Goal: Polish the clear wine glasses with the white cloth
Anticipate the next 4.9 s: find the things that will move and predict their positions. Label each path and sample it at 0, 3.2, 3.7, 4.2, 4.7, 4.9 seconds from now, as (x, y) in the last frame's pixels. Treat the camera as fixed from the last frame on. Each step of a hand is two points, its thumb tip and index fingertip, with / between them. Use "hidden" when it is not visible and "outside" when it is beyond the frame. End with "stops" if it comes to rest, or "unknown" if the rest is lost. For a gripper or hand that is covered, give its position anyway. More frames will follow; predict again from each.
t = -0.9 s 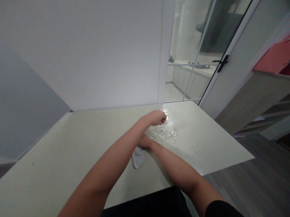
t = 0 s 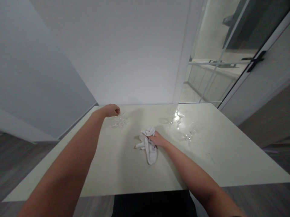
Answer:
clear wine glass: (193, 131) (129, 117) (104, 133) (101, 134) (95, 136) (95, 136)
left hand: (117, 116)/(118, 115) (124, 116)/(126, 114) (100, 130)/(102, 128) unknown

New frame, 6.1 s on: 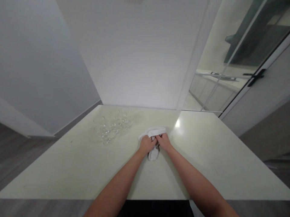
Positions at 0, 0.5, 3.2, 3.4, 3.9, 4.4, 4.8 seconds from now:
white cloth: (153, 142) (153, 143) hidden (155, 145) (157, 140) (158, 139) (159, 139)
clear wine glass: hidden hidden (149, 131) (153, 133) (152, 133) (154, 134) (154, 137)
left hand: (156, 138)/(156, 140) (152, 132)/(152, 131) (147, 129)/(144, 129) (152, 132)/(151, 129) (153, 130)/(150, 124) (154, 137)/(153, 126) (154, 140)/(155, 132)

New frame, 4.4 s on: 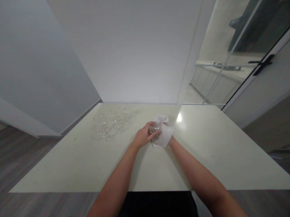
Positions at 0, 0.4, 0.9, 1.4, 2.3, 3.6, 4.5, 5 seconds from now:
clear wine glass: (154, 130) (154, 132) (156, 132) (155, 131) (154, 134) (155, 134) (154, 137) (154, 136)
left hand: (154, 132)/(153, 122) (154, 135)/(155, 127) (155, 135)/(155, 131) (156, 132)/(155, 131) (156, 133)/(154, 133) (157, 130)/(157, 135) (158, 133)/(157, 139) (158, 130)/(157, 138)

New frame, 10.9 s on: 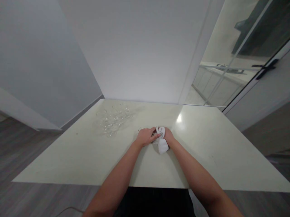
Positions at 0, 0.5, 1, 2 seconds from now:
white cloth: (161, 140) (160, 138) (159, 135) (152, 138)
clear wine glass: (153, 133) (152, 131) (151, 125) (150, 126)
left hand: (160, 135)/(155, 132) (161, 134)/(154, 129) (150, 122)/(151, 122) (153, 124)/(150, 120)

